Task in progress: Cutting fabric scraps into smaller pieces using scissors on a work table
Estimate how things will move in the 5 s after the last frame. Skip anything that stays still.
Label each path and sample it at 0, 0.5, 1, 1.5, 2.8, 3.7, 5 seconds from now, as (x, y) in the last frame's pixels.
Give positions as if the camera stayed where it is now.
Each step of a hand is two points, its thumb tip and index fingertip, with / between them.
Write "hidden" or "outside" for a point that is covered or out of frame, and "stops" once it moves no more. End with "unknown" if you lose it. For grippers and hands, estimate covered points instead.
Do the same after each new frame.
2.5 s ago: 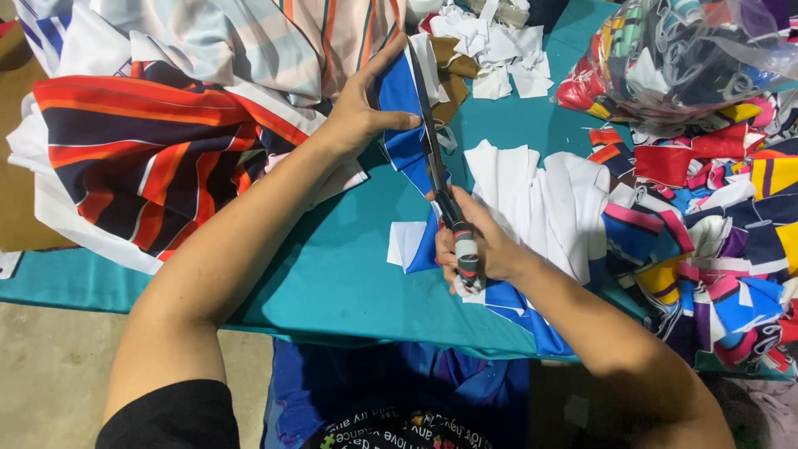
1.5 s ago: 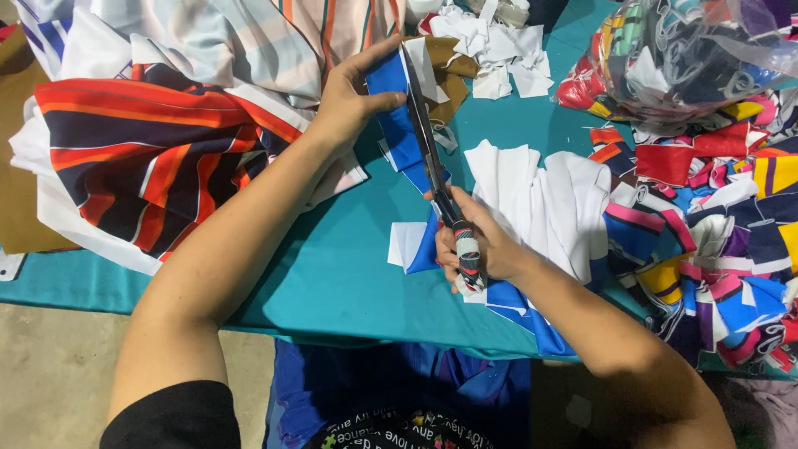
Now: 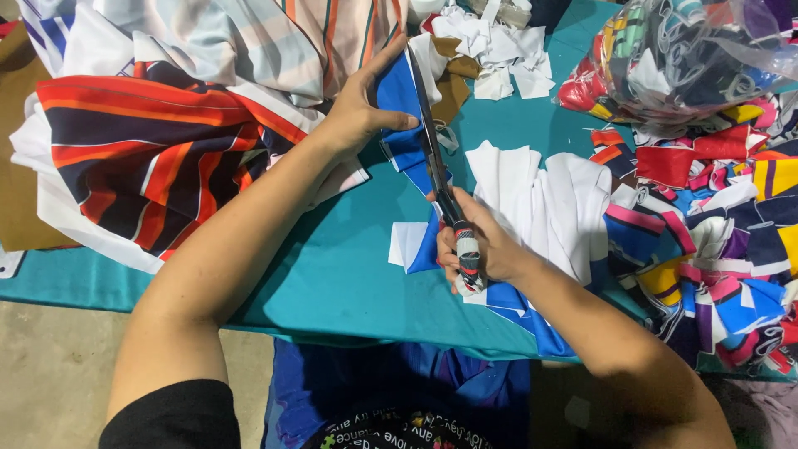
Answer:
left hand: (413, 122)/(405, 40) (403, 93)/(402, 38) (405, 101)/(397, 34) (417, 118)/(405, 38) (410, 109)/(403, 36) (409, 98)/(403, 36) (416, 115)/(405, 31)
right hand: (451, 252)/(427, 199) (437, 241)/(425, 198) (443, 229)/(426, 200) (445, 237)/(429, 198) (446, 218)/(428, 200) (437, 229)/(427, 197) (452, 189)/(425, 198)

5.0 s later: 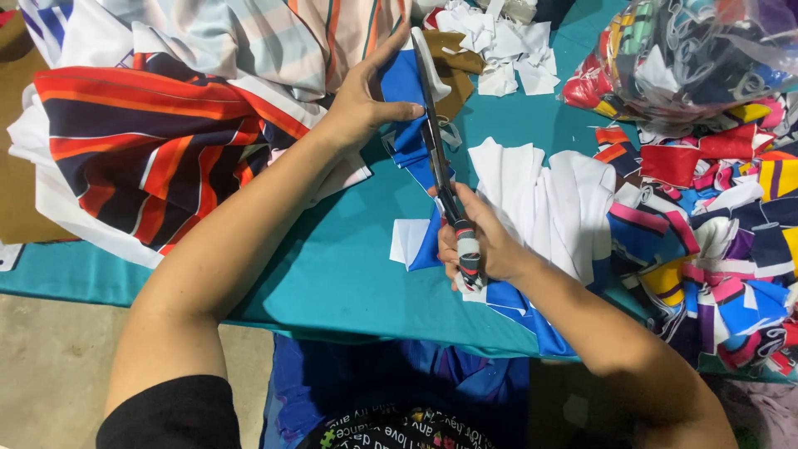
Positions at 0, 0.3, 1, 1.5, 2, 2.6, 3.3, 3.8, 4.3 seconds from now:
blue and white fabric strip: (410, 140) (412, 142) (415, 146) (420, 149) (415, 145) (414, 146) (419, 152) stops
left hand: (418, 111)/(408, 26) (424, 119)/(410, 35) (428, 125)/(413, 35) (433, 130)/(419, 39) (401, 68)/(407, 65) (410, 76)/(408, 84) (420, 89)/(421, 96) (421, 90)/(420, 98) (427, 93)/(420, 104)
right hand: (454, 187)/(426, 196) (451, 235)/(431, 196) (441, 228)/(431, 190) (438, 240)/(434, 187) (441, 245)/(431, 189) (469, 239)/(432, 188) (444, 233)/(430, 193) (454, 230)/(430, 193) (435, 226)/(432, 181)

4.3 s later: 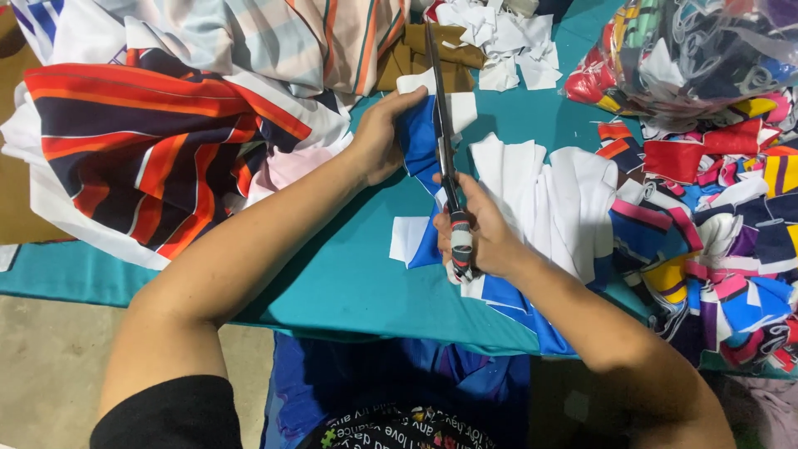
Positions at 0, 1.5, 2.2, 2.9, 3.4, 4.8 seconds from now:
large scissors with fabric-wrapped handles: (448, 165) (498, 112) stops
blue and white fabric strip: (421, 150) (420, 191) (425, 199) stops
small white fabric offcut: (463, 110) (436, 148) (486, 130) (459, 130) (473, 154) (491, 120)
left hand: (426, 89)/(419, 101) (427, 105)/(421, 107) (456, 161)/(461, 158) (466, 151)/(471, 162) (472, 173)/(492, 153) (466, 144)/(473, 105)
right hand: (436, 225)/(432, 179) (447, 160)/(446, 151) (500, 125)/(514, 102) (451, 165)/(453, 120) (450, 168)/(462, 102) (490, 133)/(488, 112)

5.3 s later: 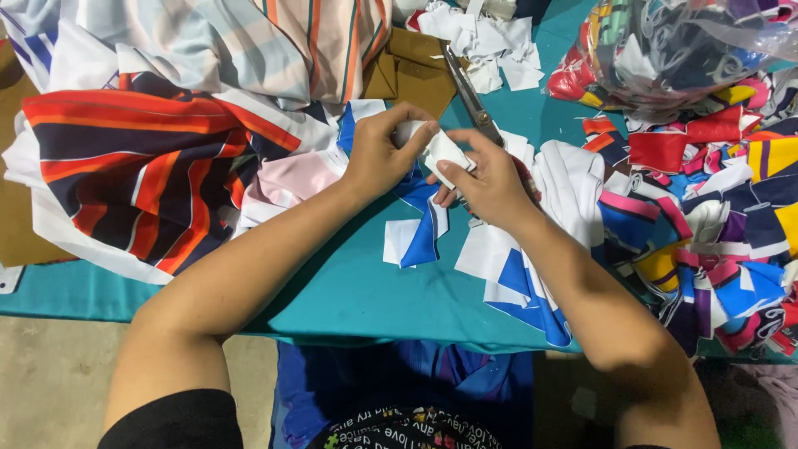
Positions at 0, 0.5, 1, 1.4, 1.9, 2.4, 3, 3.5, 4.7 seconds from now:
small white fabric offcut: (443, 152) (465, 169) (484, 144) (450, 169) (458, 162) (453, 144) (444, 148) (462, 143) (478, 121)
left hand: (434, 121)/(436, 122) (467, 177)/(464, 134) (464, 193)/(475, 178) (454, 137)/(473, 138) (454, 162)/(461, 166) (443, 152)/(453, 144) (439, 148)/(449, 136) (443, 143)/(450, 129) (465, 171)/(455, 184)
right hand: (441, 164)/(442, 138) (469, 130)/(451, 128) (486, 130)/(499, 123) (480, 167)/(438, 177) (486, 150)/(447, 162) (456, 147)/(454, 131) (453, 152)/(441, 150) (461, 140)/(460, 129) (487, 122)/(492, 116)

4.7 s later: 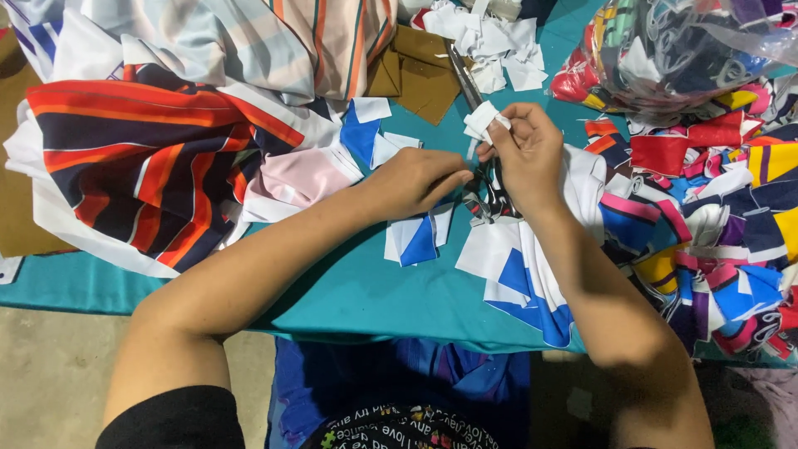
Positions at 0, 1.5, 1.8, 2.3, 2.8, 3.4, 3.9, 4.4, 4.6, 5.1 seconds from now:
large scissors with fabric-wrapped handles: (474, 100) (474, 100) (474, 100) (474, 100) (474, 100) (474, 100) (474, 100) (492, 127) (496, 128) (524, 123)
blue and white fabric strip: (418, 228) (418, 228) (418, 228) (418, 228) (418, 228) (418, 228) (418, 228) (419, 182) (422, 183) (425, 191)
small white fabric offcut: (485, 121) (471, 134) (464, 144) (446, 165) (468, 134) (465, 135) hidden hidden hidden hidden
left hand: (472, 170)/(461, 183) (458, 153)/(459, 166) (460, 150)/(449, 162) (454, 140)/(439, 158) (452, 142)/(455, 152) (444, 120)/(448, 130) (458, 158)/(455, 165) (402, 126)/(382, 117) (401, 116)/(392, 117) (413, 137)/(414, 130)
right hand: (494, 122)/(499, 116) (477, 141)/(477, 130) (468, 145)/(471, 142) (460, 175)/(458, 166) (480, 145)/(484, 133) (467, 150)/(479, 150) (497, 127)/(507, 133) (480, 146)/(504, 120) (487, 144)/(506, 124) (520, 137)/(534, 116)

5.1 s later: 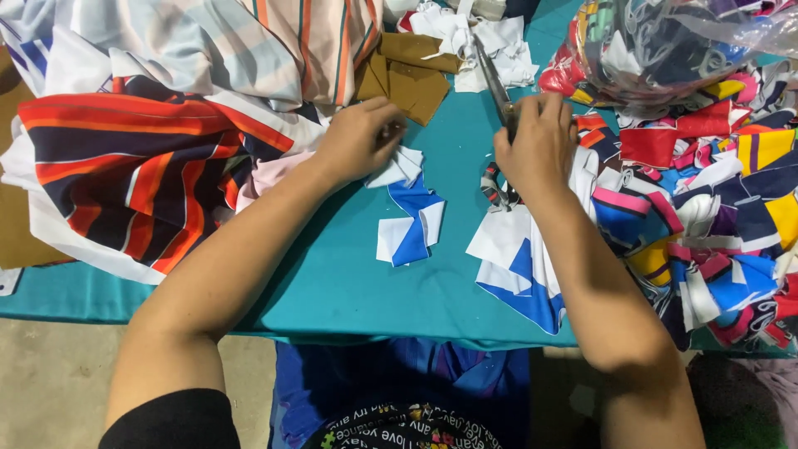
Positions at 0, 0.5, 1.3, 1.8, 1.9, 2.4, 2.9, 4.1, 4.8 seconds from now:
large scissors with fabric-wrapped handles: (509, 117) (514, 133) stops
blue and white fabric strip: (407, 187) (415, 193) (433, 173) (417, 163) (431, 169) (504, 156) (505, 165) (408, 171) (415, 178)
left hand: (402, 136)/(402, 129) (430, 149)/(436, 138) (442, 164)/(439, 174) (415, 108)/(429, 71) (427, 118)/(447, 95) (452, 169)/(455, 159) (382, 19)/(383, 18) (416, 147)/(383, 80) (423, 162)/(412, 140)
right hand: (508, 132)/(521, 110) (431, 166)/(431, 127) (498, 107)/(489, 108) (433, 170)/(422, 142) (438, 182)/(431, 176) (507, 106)/(509, 92) (489, 119)/(486, 105) (429, 132)/(444, 121) (447, 138)/(436, 144)

